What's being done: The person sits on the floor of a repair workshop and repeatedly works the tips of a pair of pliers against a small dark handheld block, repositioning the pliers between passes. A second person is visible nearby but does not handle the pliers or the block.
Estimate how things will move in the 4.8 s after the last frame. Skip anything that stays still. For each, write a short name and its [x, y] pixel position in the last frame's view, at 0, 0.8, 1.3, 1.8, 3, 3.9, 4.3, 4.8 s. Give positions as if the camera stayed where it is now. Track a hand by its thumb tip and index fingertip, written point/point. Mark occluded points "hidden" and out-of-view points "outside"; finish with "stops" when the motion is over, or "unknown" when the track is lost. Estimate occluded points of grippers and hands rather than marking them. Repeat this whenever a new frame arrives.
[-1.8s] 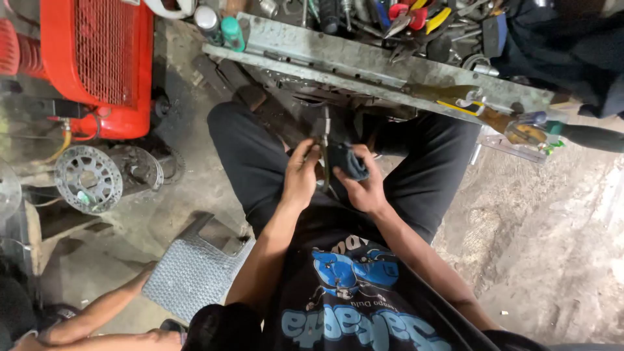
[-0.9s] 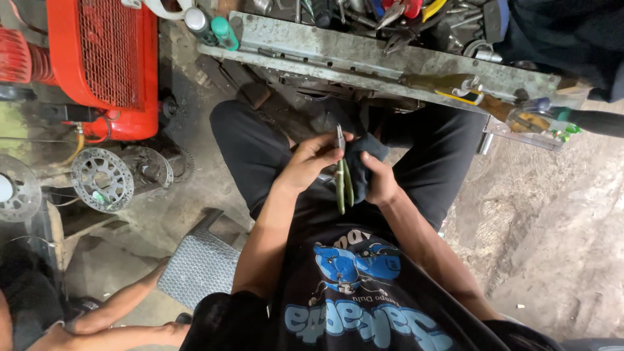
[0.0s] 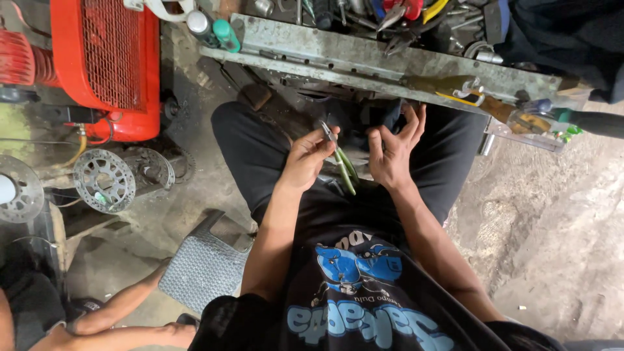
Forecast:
green-handled pliers: [340, 159] [342, 162] [337, 156] [279, 125] [324, 145] [341, 186] [318, 203] [313, 181]
dark cloth-like block: [380, 122] [351, 168] [352, 165] [379, 145] [355, 153] [356, 149] [377, 148] [356, 145]
left hand: [332, 145]/[336, 130] [334, 150]/[338, 136] [325, 141]/[326, 126] [256, 119]/[251, 113] [321, 130]/[310, 142] [354, 182]/[351, 196] [325, 209]/[316, 224] [320, 188]/[335, 183]
right hand: [372, 132]/[373, 130] [348, 161]/[339, 149] [348, 159]/[339, 144] [377, 149]/[380, 128] [345, 164]/[351, 141] [349, 156]/[350, 137] [366, 140]/[365, 135] [346, 140]/[348, 129]

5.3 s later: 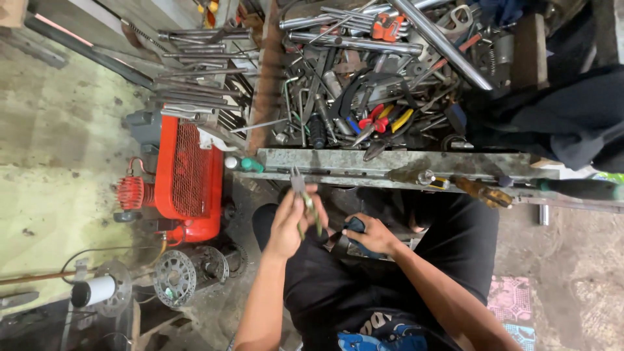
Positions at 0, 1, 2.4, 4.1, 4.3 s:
green-handled pliers: [305, 200] hidden [377, 137] stops
dark cloth-like block: [358, 234] [358, 232] [345, 217] [366, 239] [363, 240]
left hand: [296, 198]/[316, 190] [360, 139]/[384, 130] [331, 211]/[330, 208] [153, 161]/[176, 143] [152, 183]/[173, 166]
right hand: [345, 233]/[348, 221] [344, 230]/[348, 217] [349, 231]/[357, 220] [368, 227]/[373, 233] [366, 230]/[372, 235]

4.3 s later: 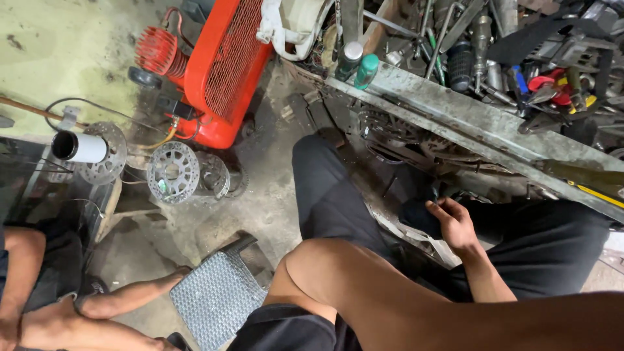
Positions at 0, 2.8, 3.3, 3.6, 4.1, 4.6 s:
dark cloth-like block: [421, 214] [417, 210] [428, 220] [430, 219] [435, 220] [434, 226]
left hand: [324, 6]/outside [341, 195]/[341, 201] [412, 286]/[408, 280] [405, 290]/[402, 283] [443, 282]/[441, 276] [430, 216]/[435, 200]
right hand: [430, 205]/[434, 213] [422, 205]/[424, 210] [429, 216]/[432, 215] [432, 214]/[432, 212] [437, 213]/[438, 211] [430, 230]/[431, 220]

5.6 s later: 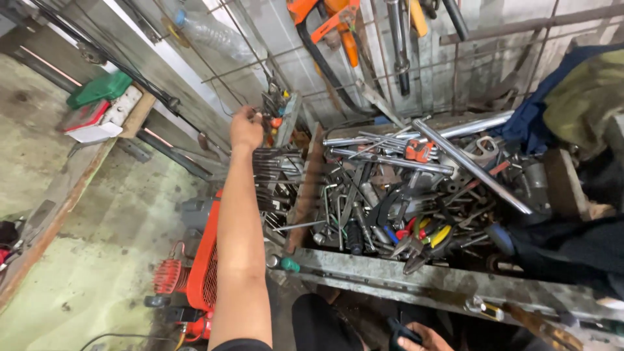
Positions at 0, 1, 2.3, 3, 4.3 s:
dark cloth-like block: [403, 333] [400, 333] outside outside [403, 350]
yellow-handled pliers: [261, 117] [298, 202] [386, 336] [390, 335] [397, 341]
left hand: [258, 115]/[251, 108] [255, 180]/[254, 171] [379, 348]/[374, 329] [377, 348]/[378, 328] outside/[391, 338]

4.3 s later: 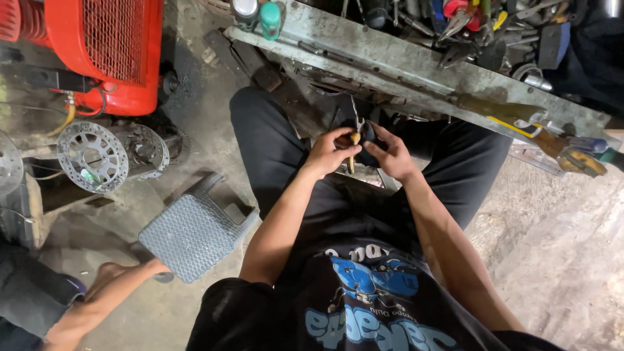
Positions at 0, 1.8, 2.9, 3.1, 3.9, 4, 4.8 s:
dark cloth-like block: [369, 144] [379, 156] [381, 139] [387, 140] [377, 146] [384, 142] [397, 142]
yellow-handled pliers: [355, 137] [370, 130] [373, 112] [379, 113] [371, 123] [377, 123] [355, 127]
left hand: [359, 149]/[356, 133] [165, 267]/[170, 258] [105, 310]/[122, 304] [126, 279]/[143, 273] [374, 158]/[360, 131] [385, 146]/[365, 124] [368, 132]/[353, 122]
right hand: [368, 145]/[366, 125] [382, 137]/[382, 130] [385, 124]/[379, 116] [386, 123]/[377, 119] [379, 136]/[371, 128] [384, 137]/[376, 127] [411, 144]/[406, 136]

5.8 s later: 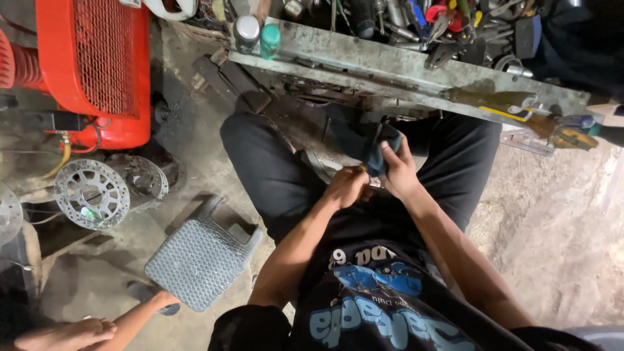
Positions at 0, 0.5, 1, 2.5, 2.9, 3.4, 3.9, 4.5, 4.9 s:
dark cloth-like block: [375, 146] [386, 144] [411, 139] [376, 147] [382, 149] [378, 155] [376, 165] stops
yellow-handled pliers: [363, 170] [363, 186] [356, 178] [348, 172] [346, 164] [348, 161] [362, 163] [351, 157] [351, 159]
left hand: [367, 175]/[370, 183] [360, 187]/[376, 190] [351, 172]/[361, 185] [341, 165]/[352, 169] [346, 173]/[347, 159] [358, 179]/[357, 170] [360, 171]/[348, 164] [356, 165]/[341, 158] [355, 166]/[340, 158]
right hand: [386, 143]/[389, 131] [394, 138]/[396, 129] [422, 134]/[421, 123] [372, 149]/[377, 135] [383, 147]/[385, 138] [377, 153]/[378, 143] [383, 146]/[372, 153] [384, 149]/[371, 154] [386, 147]/[372, 149]

